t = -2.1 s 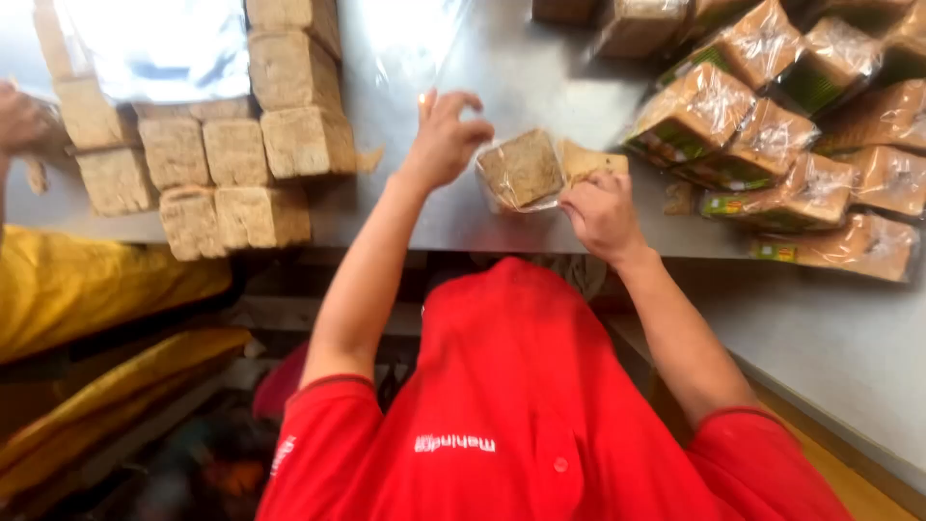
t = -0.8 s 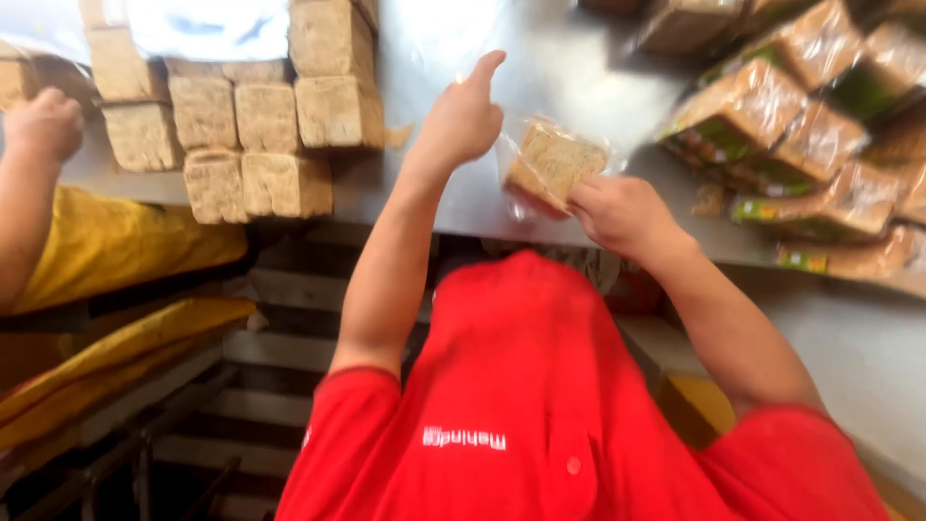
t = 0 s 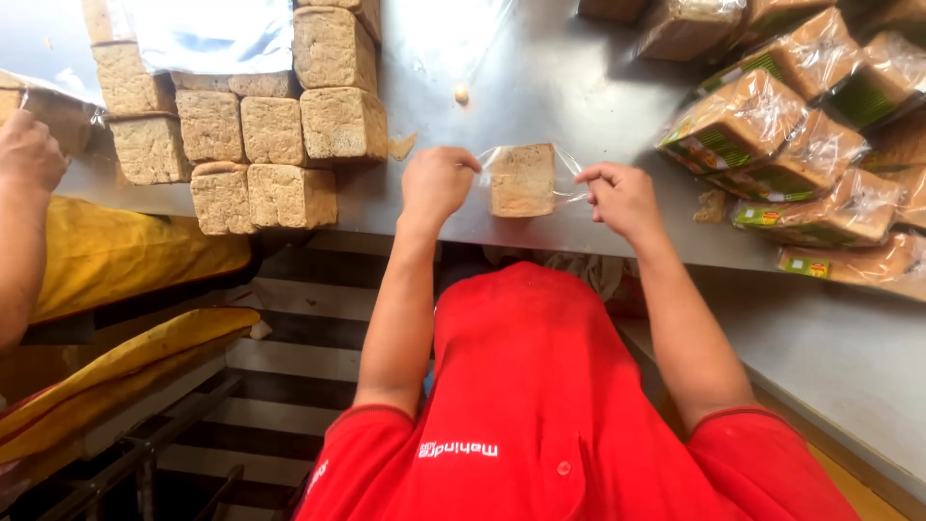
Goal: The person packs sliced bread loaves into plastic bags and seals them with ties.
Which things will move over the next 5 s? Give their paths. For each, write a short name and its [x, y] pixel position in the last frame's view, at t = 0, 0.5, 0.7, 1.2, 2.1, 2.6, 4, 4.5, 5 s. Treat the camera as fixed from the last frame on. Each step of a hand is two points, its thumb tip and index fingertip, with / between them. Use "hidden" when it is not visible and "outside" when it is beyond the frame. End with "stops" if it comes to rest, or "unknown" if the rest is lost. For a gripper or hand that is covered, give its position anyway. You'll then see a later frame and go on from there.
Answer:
sliced bread loaf in clear wrapper: [522, 181] [522, 172] [526, 174] [529, 186] [526, 170] [493, 173] [501, 172] [572, 196] [537, 146]
left hand: [463, 172]/[478, 168] [537, 218]/[536, 194] [509, 178]/[529, 180] [533, 186]/[536, 154] [530, 189]/[518, 182] [471, 121]/[475, 129] [487, 139]/[480, 152] [529, 168]/[522, 145] [488, 121]/[495, 117]
right hand: [594, 182]/[576, 177] [571, 198]/[557, 179] [538, 213]/[523, 197] [569, 192]/[552, 182] [535, 186]/[534, 185] [491, 116]/[493, 121] [529, 131]/[538, 149] [618, 178]/[570, 169] [577, 133]/[534, 131]

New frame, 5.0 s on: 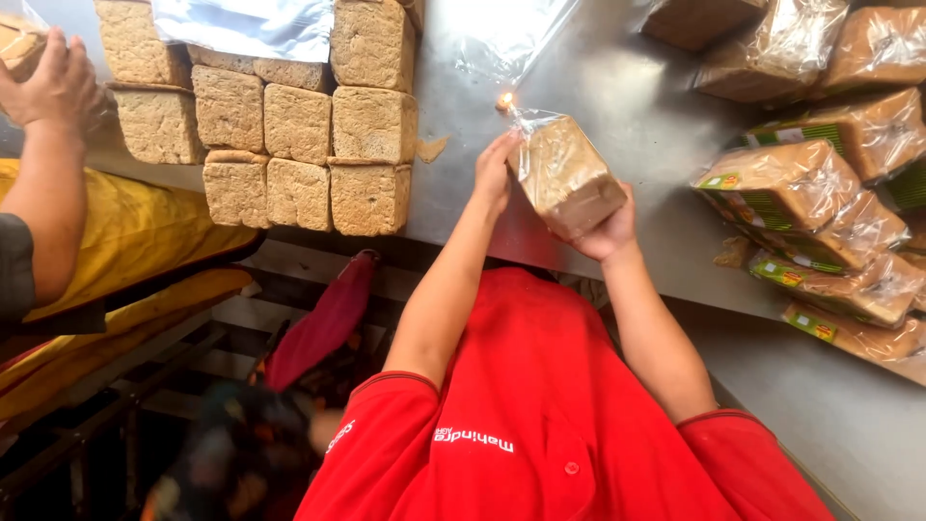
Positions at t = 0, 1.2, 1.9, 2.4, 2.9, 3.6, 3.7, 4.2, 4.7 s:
sliced bread loaf in clear wrapper: [567, 175] [599, 227] [555, 234] [549, 185] [548, 167] [585, 226] [602, 226] [619, 147] [677, 60]
left hand: [517, 137]/[525, 131] [537, 177]/[538, 170] [541, 184]/[542, 182] [507, 138]/[513, 132] [508, 124]/[516, 123] [554, 174]/[557, 176] [541, 182]/[550, 171] [544, 160]/[548, 146] outside
right hand: [614, 175]/[569, 163] [679, 206]/[619, 177] [598, 221]/[551, 213] [584, 175]/[544, 172] [583, 149]/[545, 147] [611, 184]/[570, 176] [627, 191]/[585, 182] [657, 153]/[606, 139] [696, 109]/[654, 113]

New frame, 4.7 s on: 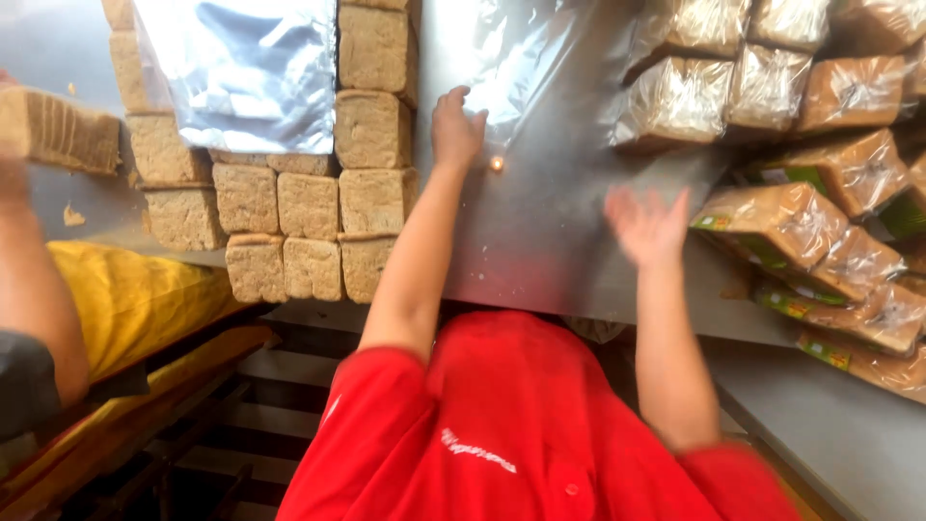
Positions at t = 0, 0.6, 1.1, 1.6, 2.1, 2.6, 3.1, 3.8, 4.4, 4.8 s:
sliced brown bread loaf: [370, 266] [370, 266] [376, 276] [448, 298] [534, 289] [524, 270] stops
clear plastic bag: [514, 65] [585, 214] [599, 357] [610, 371] [588, 339] [625, 341] [637, 380] [591, 434] [574, 488] [562, 474]
left hand: [482, 109]/[467, 92] [571, 320]/[573, 315] [370, 285]/[370, 276] [444, 318]/[444, 283] [528, 286]/[513, 252] [542, 351]/[543, 346] [464, 390]/[443, 365] [585, 393]/[571, 389] [579, 470]/[571, 463] [546, 450]/[552, 454]
right hand: [690, 189]/[650, 189] [609, 256]/[593, 217] [598, 349]/[584, 331] [635, 372]/[620, 354] [586, 322]/[590, 309] [635, 325]/[629, 315] [683, 386]/[656, 372] [612, 505]/[651, 411] [596, 440]/[591, 432] [614, 391]/[610, 412]

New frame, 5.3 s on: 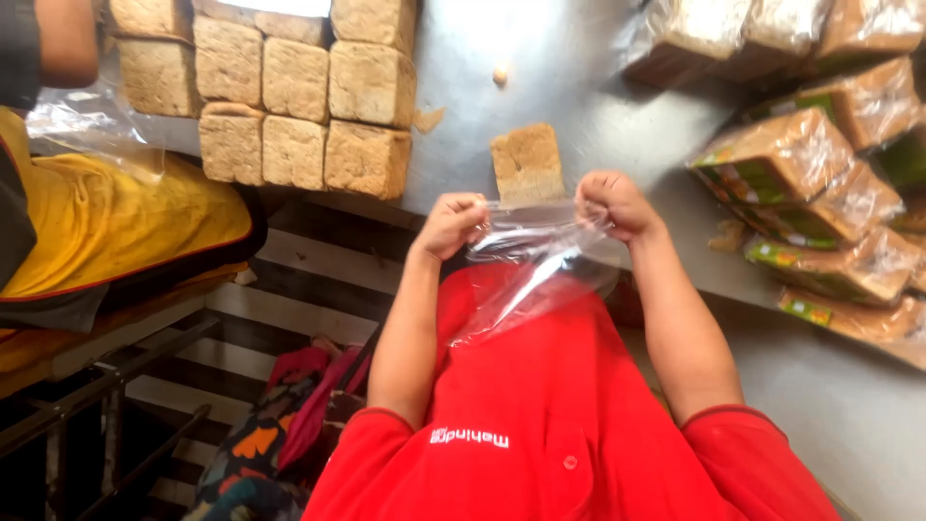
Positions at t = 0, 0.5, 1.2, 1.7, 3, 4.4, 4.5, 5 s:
sliced brown bread loaf: [527, 164] [527, 164] [527, 164] [527, 164] [527, 164] [515, 167] [511, 174] [570, 231]
clear plastic bag: [528, 268] [517, 201] [504, 164] [509, 174] [525, 191] [519, 176] [517, 187] [569, 235]
left hand: [489, 214]/[488, 224] [486, 153]/[486, 158] [471, 137]/[482, 144] [481, 172]/[489, 174] [480, 186]/[481, 185] [479, 130]/[477, 132] [481, 144]/[479, 144] [547, 188]/[545, 188]
right hand: [587, 181]/[585, 194] [550, 133]/[552, 138] [531, 124]/[518, 128] unknown

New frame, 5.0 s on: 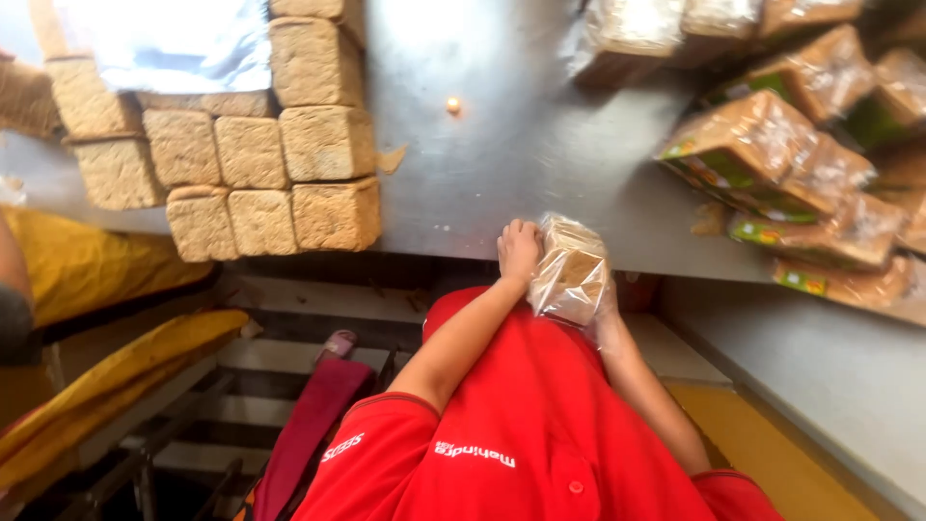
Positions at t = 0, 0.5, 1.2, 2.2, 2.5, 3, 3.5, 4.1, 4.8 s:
sliced brown bread loaf: [569, 271] [625, 302] [540, 216] [550, 199] [549, 203] [554, 191] [543, 198] [553, 194] [559, 198]
clear plastic bag: [569, 272] [618, 282] [537, 209] [545, 192] [548, 195] [552, 183] [542, 195] [557, 199] [557, 186]
left hand: [538, 231]/[536, 230] [570, 192]/[573, 185] [505, 185]/[501, 166] [550, 157]/[550, 138] [499, 172]/[497, 133] [523, 144]/[520, 113] [485, 145]/[517, 155] [513, 144]/[523, 160] [517, 124]/[525, 95]
right hand: [594, 250]/[573, 247] [683, 215]/[675, 215] [560, 248]/[564, 243] [592, 185]/[595, 183] [610, 188]/[610, 181] [606, 200]/[605, 199] [604, 168]/[556, 172] [604, 171]/[570, 173] [588, 238]/[588, 238]

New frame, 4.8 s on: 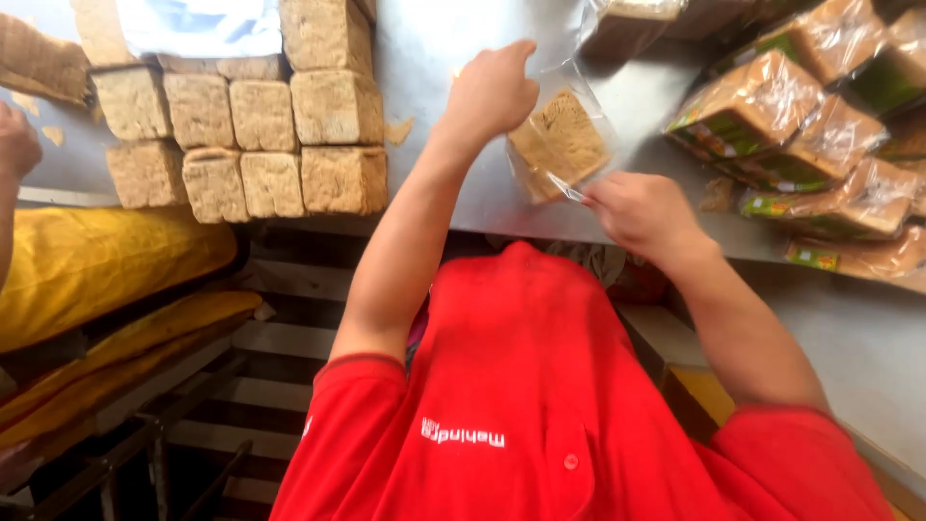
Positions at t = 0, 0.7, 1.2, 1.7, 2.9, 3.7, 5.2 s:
sliced brown bread loaf: [557, 146] [544, 164] [545, 161] [545, 170] [566, 166] [506, 157] [548, 195]
clear plastic bag: [558, 142] [545, 156] [547, 160] [543, 176] [567, 166] [503, 147] [545, 192]
left hand: [518, 78]/[527, 48] [490, 144]/[505, 126] [566, 173]/[572, 142] [527, 146]/[551, 119] [563, 187]/[558, 178] [480, 100]/[485, 106] [521, 206]/[520, 202]
right hand: [590, 195]/[590, 194] [608, 155]/[605, 130] [616, 173]/[602, 167] [579, 205]/[550, 192] [561, 189]/[562, 180] [494, 94]/[494, 102] [590, 173]/[543, 175]

